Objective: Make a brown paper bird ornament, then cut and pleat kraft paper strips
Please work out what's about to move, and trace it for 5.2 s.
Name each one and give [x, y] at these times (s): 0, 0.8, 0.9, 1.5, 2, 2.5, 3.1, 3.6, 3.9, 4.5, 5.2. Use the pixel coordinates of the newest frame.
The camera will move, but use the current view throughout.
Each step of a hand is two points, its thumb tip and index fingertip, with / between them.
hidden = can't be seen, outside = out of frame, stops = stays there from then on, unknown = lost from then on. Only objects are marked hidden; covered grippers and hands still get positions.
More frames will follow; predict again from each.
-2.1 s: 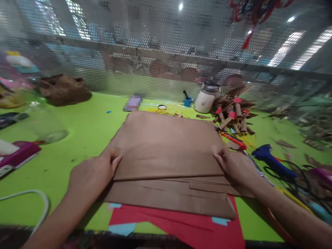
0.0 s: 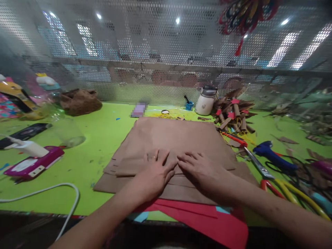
large brown kraft paper sheet: [172, 144] [171, 145] [170, 144] [171, 143] [167, 144] [173, 145] [174, 152] [173, 153] [171, 149] [165, 145] [159, 142]
left hand: [174, 172]/[179, 161] [173, 172]/[180, 163] [174, 171]/[182, 165] [184, 184]/[191, 171] [184, 183]/[188, 172] [163, 194]/[164, 174] [125, 192]/[126, 177] [118, 153]/[112, 156] [187, 178]/[186, 159] [163, 163]/[165, 164] [183, 151]/[175, 148]
right hand: [191, 173]/[177, 163] [221, 170]/[211, 163] [221, 170]/[212, 164] [216, 182]/[199, 168] [228, 186]/[218, 168] [238, 185]/[224, 174] [236, 185]/[224, 178] [221, 180]/[218, 182] [206, 179]/[203, 178] [204, 182]/[202, 172] [323, 178]/[310, 176]

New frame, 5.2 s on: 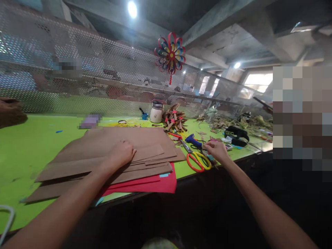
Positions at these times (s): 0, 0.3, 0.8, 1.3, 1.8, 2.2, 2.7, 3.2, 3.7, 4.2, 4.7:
large brown kraft paper sheet: [114, 147] [115, 146] [112, 148] [120, 146] [118, 148] [119, 148] [120, 148] [119, 147] [120, 146] stops
red utility knife: [175, 136] [175, 136] [175, 136] [175, 136] [175, 130] [186, 124] [177, 142] [173, 140] [172, 144] [176, 154] [177, 157]
left hand: [137, 150]/[131, 151] [135, 150]/[132, 151] [134, 150]/[130, 151] [133, 153]/[130, 154] [133, 154]/[131, 155] [134, 154]/[132, 154] [135, 154]/[137, 150] [136, 151]/[136, 149] [135, 153]/[135, 150] [139, 155]/[137, 153] [140, 154]/[142, 154]
right hand: [205, 145]/[203, 147] [201, 147]/[196, 139] [200, 136]/[197, 138] unknown

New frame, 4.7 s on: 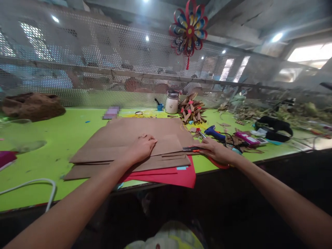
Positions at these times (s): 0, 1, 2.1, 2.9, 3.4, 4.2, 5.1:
red utility knife: [195, 149] [191, 152] [173, 154] [184, 151] [175, 154] [167, 156] [151, 162]
left hand: [155, 143]/[157, 144] [156, 144]/[157, 144] [155, 143]/[155, 143] [159, 141]/[160, 141] [141, 146]/[144, 143] stops
right hand: [200, 151]/[192, 146] [200, 155]/[191, 150] [181, 157]/[176, 152] [190, 154]/[182, 149] [183, 157]/[177, 151] [174, 159]/[168, 154] [158, 164]/[152, 159]

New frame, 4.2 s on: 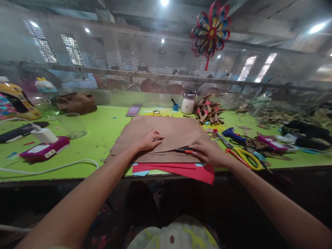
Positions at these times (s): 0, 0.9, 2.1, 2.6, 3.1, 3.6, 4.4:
red utility knife: [186, 151] [171, 154] [150, 158] [149, 160] [148, 162] [143, 161] [131, 165]
left hand: [161, 142]/[164, 138] [161, 142]/[164, 138] [156, 141]/[159, 137] [136, 149]/[143, 144] stops
right hand: [193, 154]/[187, 149] [179, 156]/[173, 152] [158, 160]/[157, 158] [159, 161]/[157, 157] [159, 162]/[156, 158] [153, 161]/[151, 158] [141, 164]/[138, 157]

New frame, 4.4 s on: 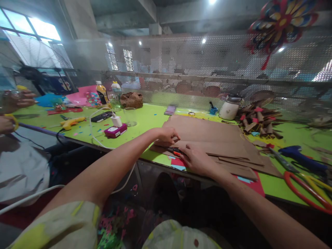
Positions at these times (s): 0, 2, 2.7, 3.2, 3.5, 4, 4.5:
large brown kraft paper sheet: [200, 136] [200, 131] [201, 131] [204, 129] [205, 125] stops
red utility knife: [176, 153] [247, 122] [248, 123] [258, 127] stops
brown kraft paper strip: hidden [197, 146] [197, 146] [197, 146] [203, 147] [206, 141] [210, 117]
left hand: [173, 143]/[181, 140] [204, 138]/[199, 136] [204, 138]/[202, 136] [205, 142]/[200, 137] [201, 138]/[200, 134] unknown
right hand: [179, 155]/[176, 149] [239, 128]/[235, 126] [236, 129]/[237, 129] [228, 134]/[228, 131] [223, 145]/[224, 144] [227, 139]/[226, 141] [244, 126]/[237, 129]

